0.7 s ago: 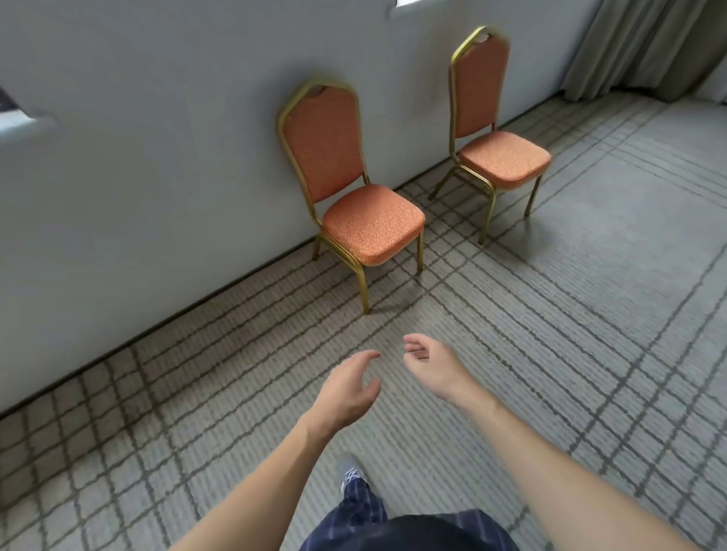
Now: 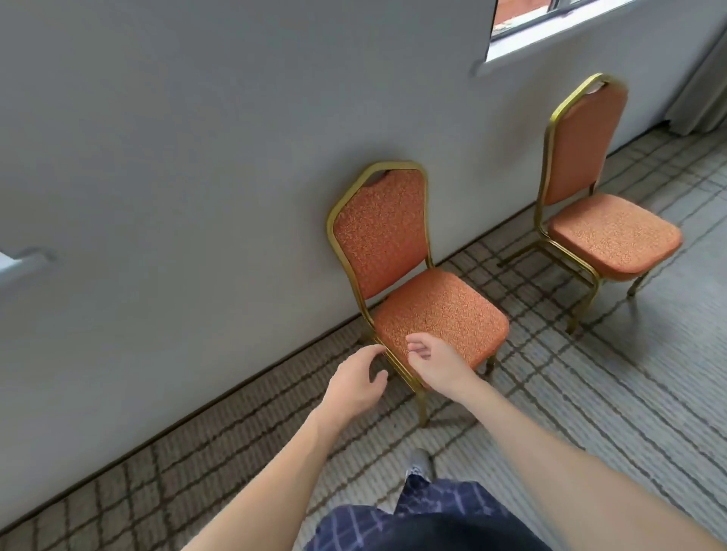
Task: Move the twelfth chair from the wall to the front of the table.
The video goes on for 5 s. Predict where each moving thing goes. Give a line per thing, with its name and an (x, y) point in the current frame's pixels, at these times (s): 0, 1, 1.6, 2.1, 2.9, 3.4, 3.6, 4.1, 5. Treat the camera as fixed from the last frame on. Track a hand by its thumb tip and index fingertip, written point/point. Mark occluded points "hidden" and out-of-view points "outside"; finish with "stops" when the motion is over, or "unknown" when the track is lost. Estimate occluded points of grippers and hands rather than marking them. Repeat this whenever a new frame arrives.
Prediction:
orange chair with gold frame: (409, 284) (409, 284) (411, 281) (428, 295) (481, 346) (524, 415) (568, 466) outside outside
left hand: (384, 372)/(383, 346) (360, 197)/(361, 171) (357, 186)/(364, 168) (376, 175)/(401, 164) (578, 257)/(584, 255) (725, 451)/outside outside unknown
right hand: (410, 355)/(404, 340) (352, 170)/(360, 171) (352, 170)/(357, 176) (375, 165)/(382, 179) (556, 262)/(557, 285) (707, 455)/(685, 481) outside unknown

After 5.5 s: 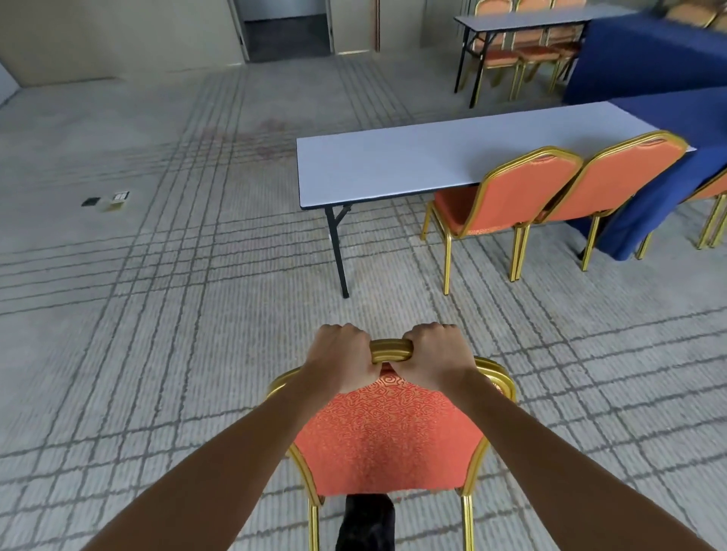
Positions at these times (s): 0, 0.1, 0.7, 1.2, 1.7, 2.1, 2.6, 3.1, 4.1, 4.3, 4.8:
orange chair with gold frame: (389, 432) (390, 393) (399, 242) (409, 185) (409, 156) (414, 173) (419, 194) (421, 200) (405, 182) stops
left hand: (375, 355)/(354, 358) (381, 325)/(363, 327) (394, 206)/(383, 210) (399, 155)/(390, 157) (401, 138)/(395, 140) (407, 176)/(405, 177) (415, 215)/(417, 217) (416, 216)/(417, 216) (393, 186)/(392, 184) (395, 186)/(392, 183) (397, 186)/(392, 177)
right hand: (392, 352)/(414, 357) (397, 323)/(416, 327) (407, 203)/(422, 207) (409, 150)/(419, 156) (409, 136)/(418, 140) (413, 172)/(415, 176) (432, 216)/(429, 217) (439, 223)/(435, 210) (413, 184)/(406, 179) (414, 184)/(406, 178) (423, 191)/(415, 181)

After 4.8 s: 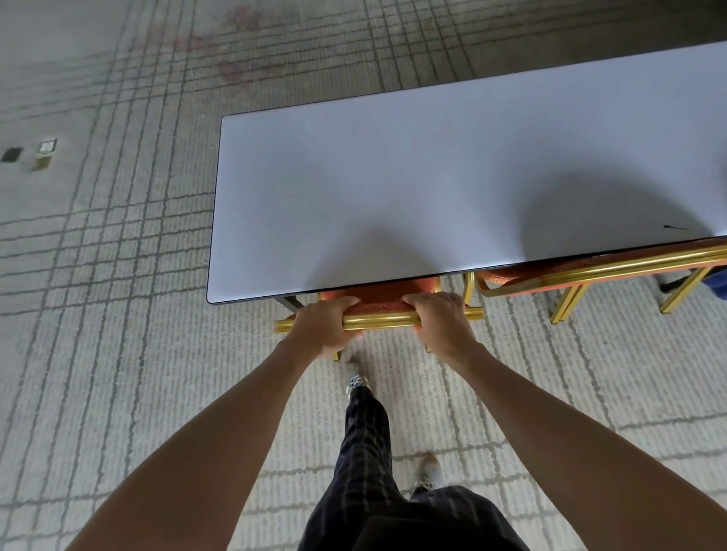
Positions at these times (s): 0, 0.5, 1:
orange chair with gold frame: (381, 311) (352, 309) (366, 298)
left hand: (362, 332)/(359, 295) (318, 318)/(326, 303) (336, 307)/(344, 287)
right hand: (418, 325)/(405, 298) (389, 312)/(371, 292) (399, 298)/(386, 278)

